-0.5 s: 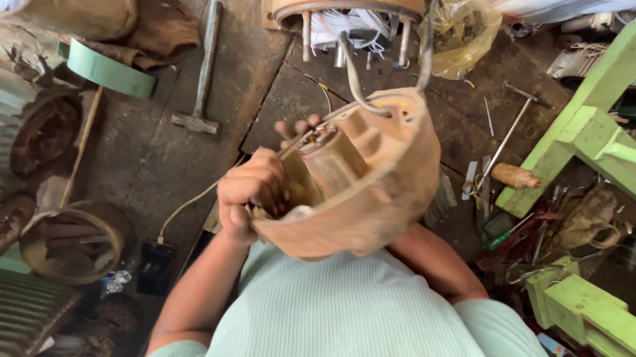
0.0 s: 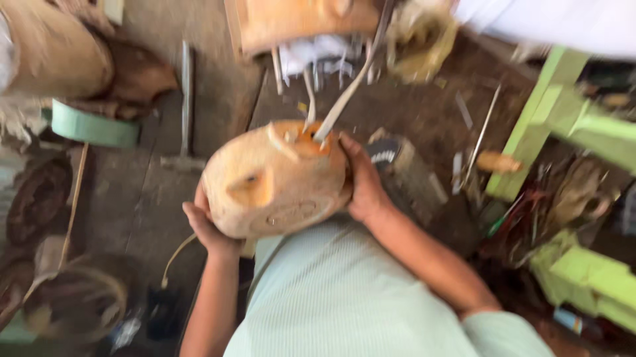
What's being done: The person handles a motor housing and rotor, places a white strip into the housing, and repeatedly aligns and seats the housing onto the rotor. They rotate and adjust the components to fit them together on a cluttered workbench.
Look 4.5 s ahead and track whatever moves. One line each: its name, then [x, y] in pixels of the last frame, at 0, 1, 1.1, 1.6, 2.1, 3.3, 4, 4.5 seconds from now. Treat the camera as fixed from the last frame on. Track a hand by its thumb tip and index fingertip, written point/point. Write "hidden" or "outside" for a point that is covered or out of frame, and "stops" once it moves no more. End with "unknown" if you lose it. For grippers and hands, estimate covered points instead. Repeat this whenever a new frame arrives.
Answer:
rusty orange motor end cover: [278, 180] [289, 172] [289, 172] [289, 172] [296, 165] [364, 165] [400, 139] [346, 134]
grey power cable: [353, 87] [366, 73] [365, 75] [362, 74] [379, 97] [361, 85] [303, 73] [268, 79]
left hand: [180, 205]/[217, 161] [203, 172]/[235, 148] [204, 171]/[235, 150] [205, 173]/[236, 152] [214, 164]/[244, 144] [380, 114]/[369, 103] [317, 100]/[317, 64] [271, 181]/[270, 145]
right hand: [350, 137]/[326, 137] [363, 135]/[340, 137] [363, 135]/[339, 137] [361, 134]/[337, 136] [371, 129]/[348, 132] [401, 142]/[397, 157] [485, 103]/[458, 117] [347, 73]/[396, 97]

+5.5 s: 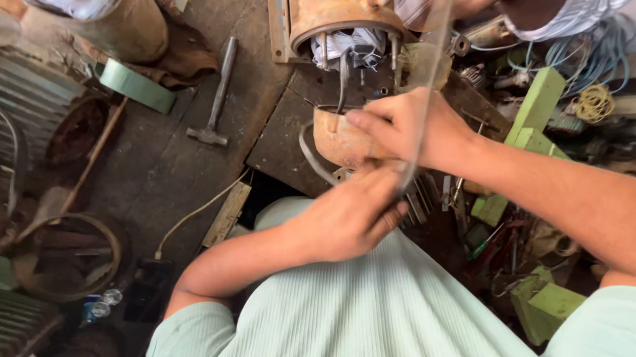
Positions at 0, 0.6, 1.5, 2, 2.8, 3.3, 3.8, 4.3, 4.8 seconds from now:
rusty orange motor end cover: [353, 137] [336, 143] [325, 132] [365, 131] [317, 119] [283, 138] [294, 127] [345, 126] [343, 110]
grey power cable: [405, 178] [366, 139] [411, 149] [422, 151] [357, 128] [414, 171] [426, 157] [454, 164] [444, 163]
left hand: [401, 206]/[400, 176] [327, 146]/[310, 154] [375, 152]/[376, 117] [296, 84]/[289, 102] [289, 138]/[295, 148] [220, 115]/[224, 132] [336, 100]/[311, 121] [339, 99]/[321, 126] [337, 92]/[324, 118]
right hand: [358, 121]/[373, 130] [347, 134]/[353, 138] [457, 169]/[414, 148] [455, 103]/[431, 82] [302, 140]/[315, 141] [572, 196]/[529, 192] [529, 194]/[503, 149] [433, 171]/[433, 171] [524, 129]/[461, 107]

